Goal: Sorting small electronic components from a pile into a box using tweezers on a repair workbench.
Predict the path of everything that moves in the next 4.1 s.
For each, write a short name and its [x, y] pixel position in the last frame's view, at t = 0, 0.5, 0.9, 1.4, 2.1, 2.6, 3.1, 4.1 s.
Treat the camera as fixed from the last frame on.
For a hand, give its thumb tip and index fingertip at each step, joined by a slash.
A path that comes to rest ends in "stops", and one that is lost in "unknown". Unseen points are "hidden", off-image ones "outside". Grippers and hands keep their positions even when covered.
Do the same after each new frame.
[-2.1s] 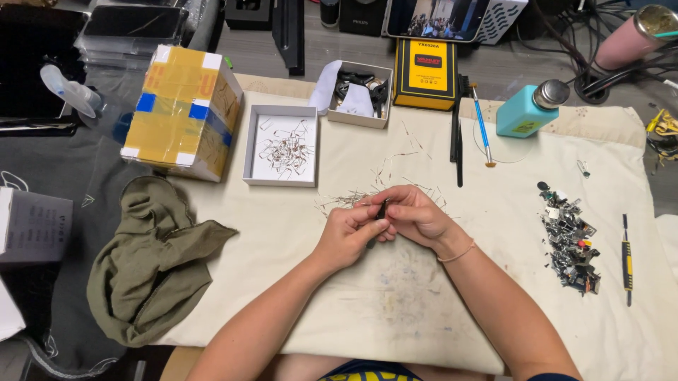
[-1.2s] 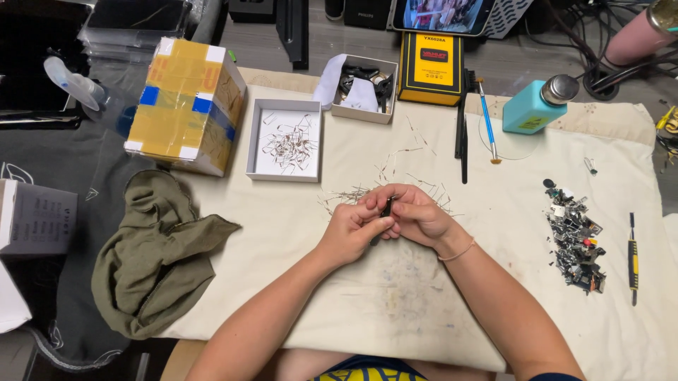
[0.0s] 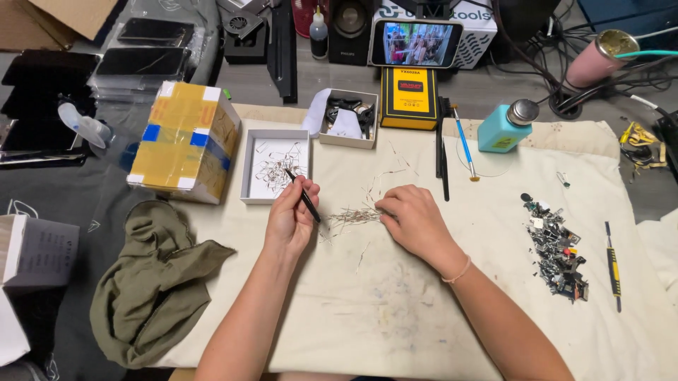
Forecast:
black curved tweezers: [304, 197] [312, 194] [357, 213] [364, 217] [366, 223] [369, 223] [380, 233] [376, 230]
small wire-leaded electronic component: hidden hidden [389, 214] [376, 211] [376, 211] [374, 207] [385, 220] [382, 218]
left hand: [298, 183]/[304, 180] [304, 181]/[314, 176] [360, 215]/[370, 217] [363, 224]/[375, 221] [366, 228]/[377, 229] [368, 229]/[379, 234] [380, 240]/[389, 247] [376, 237]/[386, 241]
right hand: [383, 218]/[379, 209] [387, 206]/[384, 205] [402, 195]/[396, 209] [386, 202]/[383, 217] [381, 206]/[377, 220] [389, 204]/[378, 205] [389, 221]/[369, 225] [382, 227]/[368, 217]

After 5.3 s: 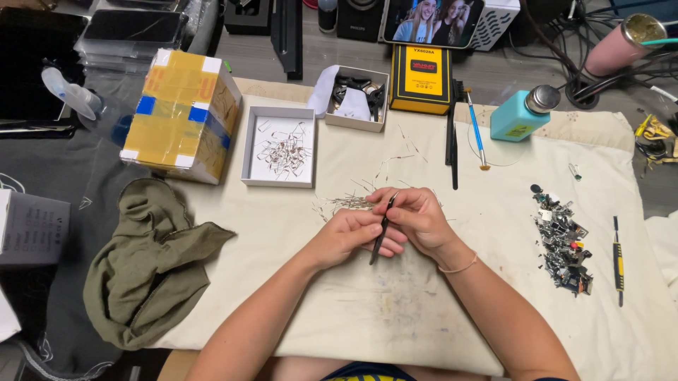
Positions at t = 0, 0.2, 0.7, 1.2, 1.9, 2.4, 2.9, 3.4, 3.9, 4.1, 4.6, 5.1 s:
black curved tweezers: [381, 230] [383, 242] [384, 226] [380, 225] [382, 224] [364, 206] [314, 181] [299, 169] [339, 188] [343, 188] [358, 200] [380, 211]
small wire-leaded electronic component: [395, 195] [396, 215] [396, 208] [391, 201] [393, 200] [370, 173] [303, 142] [291, 144] hidden hidden hidden hidden
left hand: [381, 227]/[402, 225] [387, 246]/[397, 234] [385, 230]/[389, 221] [385, 226]/[389, 222] [386, 227]/[388, 218] [367, 207]/[369, 199] [313, 171]/[320, 170] [293, 159]/[305, 157] [340, 179]/[345, 176] [346, 185]/[349, 179] [363, 202]/[365, 191] [382, 223]/[384, 208]
right hand: [385, 213]/[391, 215] [390, 228]/[382, 226] [403, 208]/[377, 204] [399, 202]/[372, 202] [390, 214]/[376, 199] [394, 203]/[375, 183] [385, 207]/[367, 205] [378, 213]/[377, 214] [378, 205]/[380, 206] [384, 198]/[381, 199] [392, 195]/[393, 194] [402, 188]/[399, 182]

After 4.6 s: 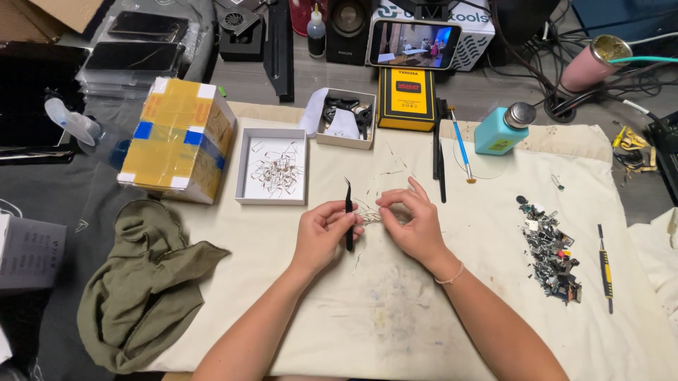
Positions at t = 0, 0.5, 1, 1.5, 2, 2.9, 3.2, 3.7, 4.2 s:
black curved tweezers: [349, 215] [370, 225] [373, 226] [373, 228] [373, 227] [370, 225] [369, 225] [369, 226] [378, 236]
small wire-leaded electronic component: [375, 203] [383, 197] [406, 188] [403, 188] [388, 198] [379, 208] [378, 208] [378, 210] [389, 224]
left hand: [353, 216]/[355, 206] [372, 236]/[374, 222] [374, 237]/[376, 225] [375, 238]/[378, 225] [375, 238]/[377, 225] [371, 233]/[376, 223] [371, 234]/[376, 222] [371, 233]/[377, 222] [379, 246]/[385, 240]
right hand: [380, 209]/[382, 208] [390, 202]/[387, 196] [410, 190]/[413, 191] [411, 189]/[411, 183] [399, 201]/[398, 191] [389, 208]/[383, 204] [390, 208]/[384, 205] [389, 210]/[383, 207] [399, 213]/[373, 222]

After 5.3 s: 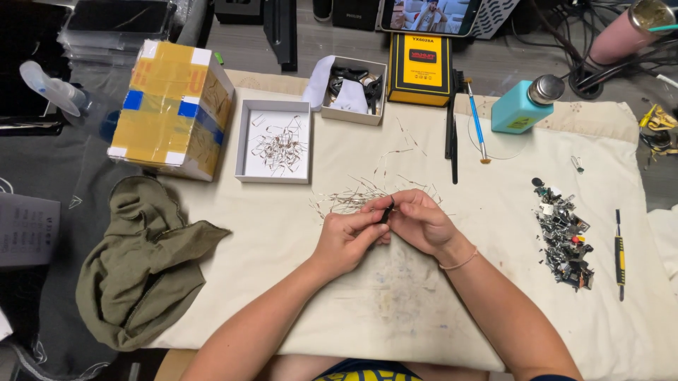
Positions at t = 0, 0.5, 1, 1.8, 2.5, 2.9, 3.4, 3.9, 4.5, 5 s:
small wire-leaded electronic component: [393, 201] [393, 200] [394, 202] [376, 182] [385, 188] [388, 189] [387, 189] [393, 199] stops
left hand: [384, 227]/[389, 217] [385, 229]/[390, 221] [386, 230]/[389, 216] [376, 216]/[379, 206] [379, 217]/[380, 205] [380, 220]/[382, 205] [379, 219]/[383, 206] [381, 223]/[387, 218] [384, 226]/[392, 217] [384, 224]/[390, 212]
right hand: [403, 205]/[375, 203] [404, 212]/[376, 205] [389, 217]/[381, 208] [392, 203]/[378, 187] [391, 194]/[387, 191] [395, 191]/[389, 190] [396, 191]/[392, 189] [407, 194]/[381, 198] [410, 199]/[391, 213] [406, 199]/[387, 209]

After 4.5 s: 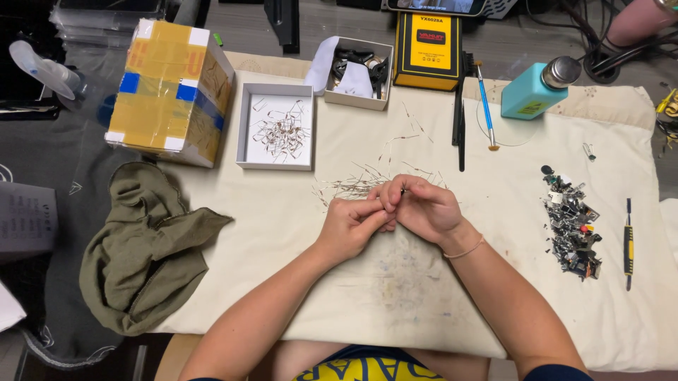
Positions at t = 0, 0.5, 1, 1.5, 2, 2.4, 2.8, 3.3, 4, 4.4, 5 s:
black curved tweezers: [394, 205] [398, 201] [395, 201] [383, 193] [335, 172] [299, 154] [357, 174] [374, 142] [383, 155] [386, 159] [396, 158]
small wire-leaded electronic component: [404, 189] [404, 186] [402, 186] [391, 178] [324, 126] [279, 118] hidden hidden hidden hidden hidden
left hand: [389, 213]/[397, 203] [389, 211]/[396, 199] [390, 210]/[395, 200] [383, 201]/[386, 193] [337, 165]/[339, 158] [295, 144]/[302, 142] [364, 176]/[363, 164] [381, 149]/[385, 140] [391, 158]/[399, 156] [388, 158]/[400, 155] [393, 161]/[402, 168]
right hand: [416, 185]/[397, 200] [413, 185]/[393, 195] [406, 186]/[389, 191] [394, 184]/[388, 191] [407, 176]/[400, 180] [396, 194]/[397, 194] [407, 182]/[405, 183] [427, 126]/[426, 122] [427, 132]/[420, 125] [435, 128]/[432, 130] [413, 145]/[413, 144]

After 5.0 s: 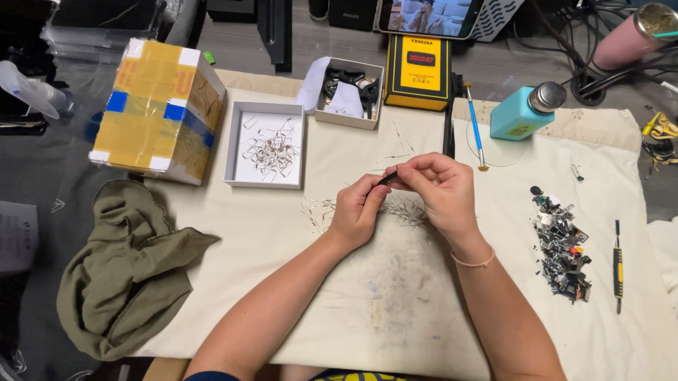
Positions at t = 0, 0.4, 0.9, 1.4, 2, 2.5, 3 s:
right hand: [400, 169]/[401, 168] [402, 171]/[400, 168] [406, 173]/[406, 170] [423, 172]/[393, 177] [420, 177]/[393, 177] [418, 178]/[393, 179] [403, 184]/[389, 177]

